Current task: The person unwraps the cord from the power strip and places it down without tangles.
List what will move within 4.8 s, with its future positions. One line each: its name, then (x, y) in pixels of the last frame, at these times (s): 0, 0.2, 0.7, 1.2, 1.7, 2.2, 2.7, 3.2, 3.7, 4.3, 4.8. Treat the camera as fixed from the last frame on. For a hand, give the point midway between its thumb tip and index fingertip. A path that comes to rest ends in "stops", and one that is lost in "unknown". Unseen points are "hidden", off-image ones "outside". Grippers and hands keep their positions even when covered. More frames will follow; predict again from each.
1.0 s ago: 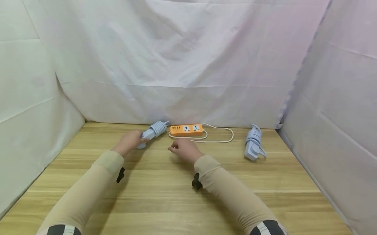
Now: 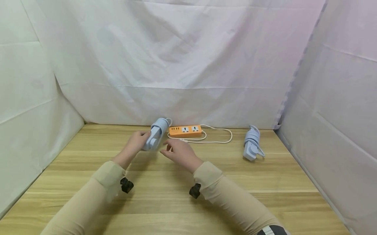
light blue power strip with cord: (156, 134) (159, 131) (168, 130) (181, 136) (191, 139) (188, 137) (182, 135) (180, 139) (179, 139) stops
left hand: (149, 133) (152, 131) (162, 131) (173, 136) (183, 145) (184, 148) (176, 138) (175, 144) (174, 143) (172, 141) (171, 143)
right hand: (162, 149) (161, 146) (164, 145) (175, 154) (186, 156) (182, 154) (174, 150) (174, 154) (174, 153) (171, 150) (171, 151)

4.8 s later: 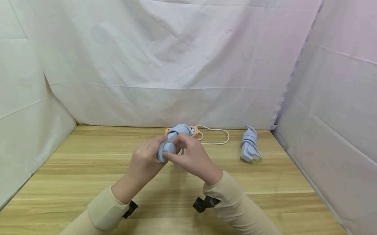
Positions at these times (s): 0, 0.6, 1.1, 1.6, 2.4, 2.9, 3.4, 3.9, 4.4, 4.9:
light blue power strip with cord: (174, 140) (174, 140) (173, 139) (170, 140) (166, 138) (164, 142) (167, 146) (170, 147) stops
left hand: (167, 144) (167, 146) (168, 146) (164, 145) (158, 143) (156, 146) (159, 152) (161, 153) (160, 154) (166, 151)
right hand: (167, 153) (169, 154) (171, 153) (174, 159) (173, 178) (189, 157) (191, 146) (188, 145) (189, 148) (185, 151)

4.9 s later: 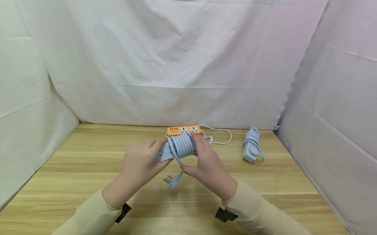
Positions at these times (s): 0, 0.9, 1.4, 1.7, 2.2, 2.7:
left hand: (168, 151) (169, 152) (169, 151) (168, 151) (165, 152) (166, 160)
right hand: (186, 151) (187, 156) (180, 175) (180, 175) (184, 169) (194, 162)

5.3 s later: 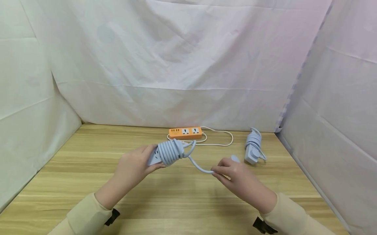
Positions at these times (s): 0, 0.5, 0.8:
right hand: (214, 175) (216, 178) (222, 173)

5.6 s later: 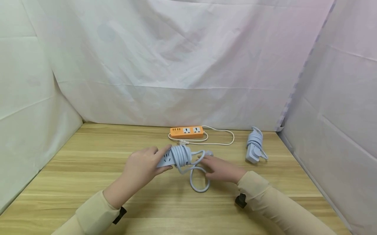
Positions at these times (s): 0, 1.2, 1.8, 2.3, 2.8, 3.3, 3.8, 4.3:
light blue power strip with cord: (170, 157) (174, 147) (173, 146) (170, 152) (165, 160) (165, 165) (161, 158) (155, 154)
left hand: (170, 159) (175, 147) (175, 147) (171, 153) (168, 157) (172, 167) (165, 159) (158, 154)
right hand: (201, 170) (185, 170) (182, 169) (189, 167) (195, 161) (201, 155) (207, 158) (209, 165)

